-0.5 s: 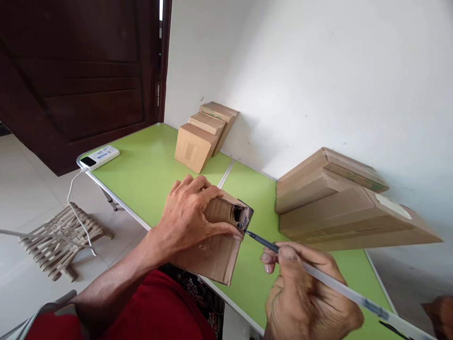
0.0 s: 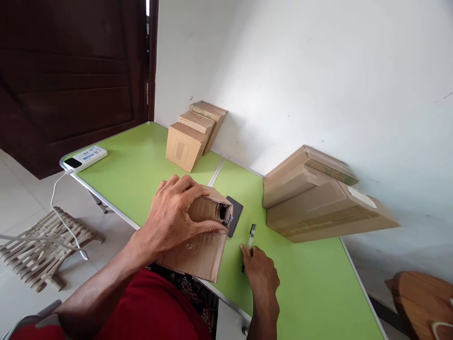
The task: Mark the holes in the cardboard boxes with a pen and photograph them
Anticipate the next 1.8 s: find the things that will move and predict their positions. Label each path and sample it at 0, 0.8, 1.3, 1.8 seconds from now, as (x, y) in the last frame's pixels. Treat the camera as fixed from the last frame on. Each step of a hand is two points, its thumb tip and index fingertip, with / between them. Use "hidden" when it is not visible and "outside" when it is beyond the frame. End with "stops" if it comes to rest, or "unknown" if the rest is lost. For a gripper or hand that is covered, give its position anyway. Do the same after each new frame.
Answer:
small cube-like cardboard box: (200, 238) (200, 236) (202, 239) (191, 234)
black and clear pen: (249, 246) (242, 243) (235, 240) (235, 240)
black smartphone: (234, 214) (233, 208) (253, 250) hidden
left hand: (228, 228)/(210, 196) (225, 222)/(209, 194) (229, 227)/(209, 195) (211, 220)/(214, 198)
right hand: (246, 246)/(245, 258) (224, 215)/(230, 220) (261, 256)/(253, 244) (243, 297)/(222, 254)

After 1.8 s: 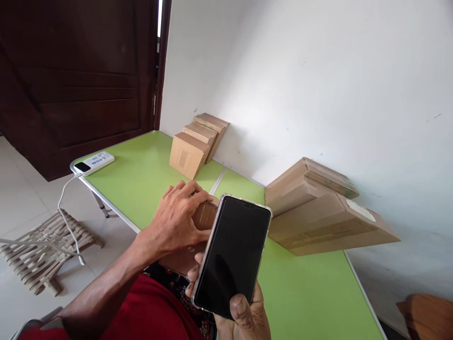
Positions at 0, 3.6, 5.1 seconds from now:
small cube-like cardboard box: (193, 238) (176, 213) (179, 160)
left hand: (212, 225)/(215, 205) (150, 200)/(169, 200) (178, 185)/(172, 188)
right hand: (239, 296)/(221, 259) (206, 190)/(194, 191) (208, 190)/(222, 182)

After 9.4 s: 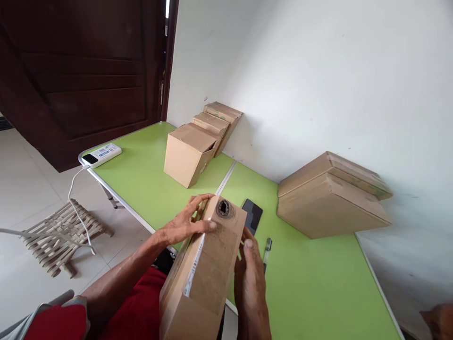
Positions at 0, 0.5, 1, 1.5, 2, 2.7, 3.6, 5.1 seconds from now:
long taped cardboard box with white label: (204, 272) (191, 284) (192, 285) (187, 290) (192, 288) (193, 290) (192, 287) (187, 274)
black and clear pen: (266, 255) (266, 255) (266, 255) (266, 255) (265, 261) (283, 283) (289, 275) hidden
left hand: (216, 228)/(216, 198) (218, 229)/(219, 214) (214, 234)/(221, 222) (210, 239)/(220, 230) (215, 244)/(222, 227) (216, 258)/(223, 225) (214, 254)/(218, 222) (202, 248)/(206, 212)
right hand: (242, 238)/(237, 223) (222, 227)/(227, 223) (220, 233)/(224, 227) (214, 237)/(220, 229) (261, 259)/(269, 273) (246, 253)/(241, 254) (252, 242)/(251, 250) (250, 229)/(261, 237)

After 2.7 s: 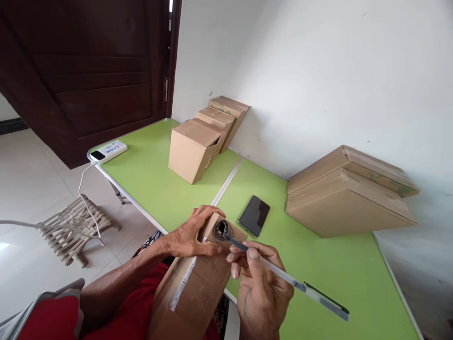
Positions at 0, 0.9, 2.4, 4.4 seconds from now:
long taped cardboard box with white label: (195, 281) (194, 279) (190, 266) (170, 296)
black and clear pen: (285, 276) (292, 268) hidden (276, 258)
black smartphone: (254, 215) (254, 215) (252, 212) (211, 266)
left hand: (219, 252)/(226, 220) (216, 248)/(221, 217) (204, 241)/(209, 207) (206, 246)/(209, 203)
right hand: (248, 247)/(243, 248) (255, 236)/(254, 244) (255, 225)/(267, 233) (208, 289)/(207, 260)

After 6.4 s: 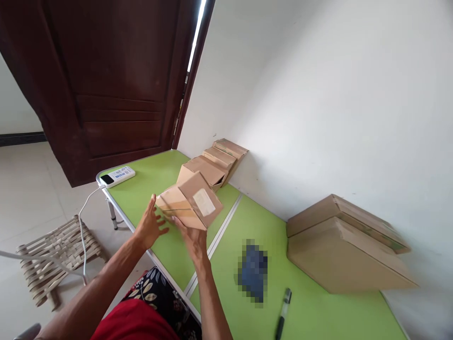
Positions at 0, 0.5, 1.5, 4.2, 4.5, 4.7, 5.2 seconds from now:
long taped cardboard box with white label: (190, 201) (185, 187) stops
plain flat cardboard box: (343, 256) (343, 256) (379, 301) (283, 339) (271, 277) (271, 270) (260, 302)
left hand: (155, 195)/(163, 205) (184, 208)/(163, 189) (332, 275)/(299, 241) outside/(264, 328) (241, 339)/(217, 237) (237, 317)/(204, 232) (204, 268)/(216, 256)
right hand: (176, 214)/(185, 203) (187, 214)/(194, 206) outside unknown

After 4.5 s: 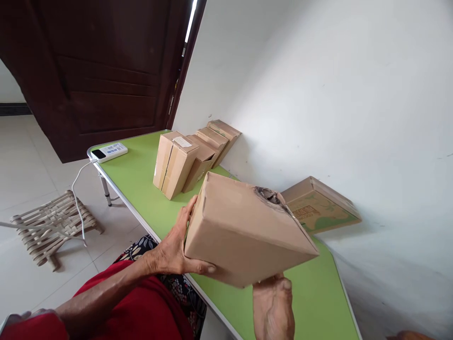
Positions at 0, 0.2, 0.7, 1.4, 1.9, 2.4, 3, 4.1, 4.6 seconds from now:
plain flat cardboard box: (244, 231) (243, 224) (232, 247) (217, 257) (211, 270) (202, 253) (218, 254) (220, 256) (217, 254)
black and clear pen: (254, 269) (254, 269) (254, 269) (254, 269) (254, 269) (254, 269) hidden (290, 268) (285, 268)
left hand: (214, 273)/(202, 203) (214, 262)/(190, 197) (188, 222)/(200, 217) (216, 240)/(226, 208) (215, 224)/(228, 214) (202, 208)/(207, 203) (210, 244)/(221, 203) stops
right hand: (288, 274)/(264, 245) (231, 277)/(270, 243) (276, 268)/(237, 225) (236, 222)/(247, 226) (227, 227)/(240, 230) (210, 207)/(224, 213) (260, 223)/(252, 218) (249, 235)/(248, 234) (241, 238)/(242, 238)

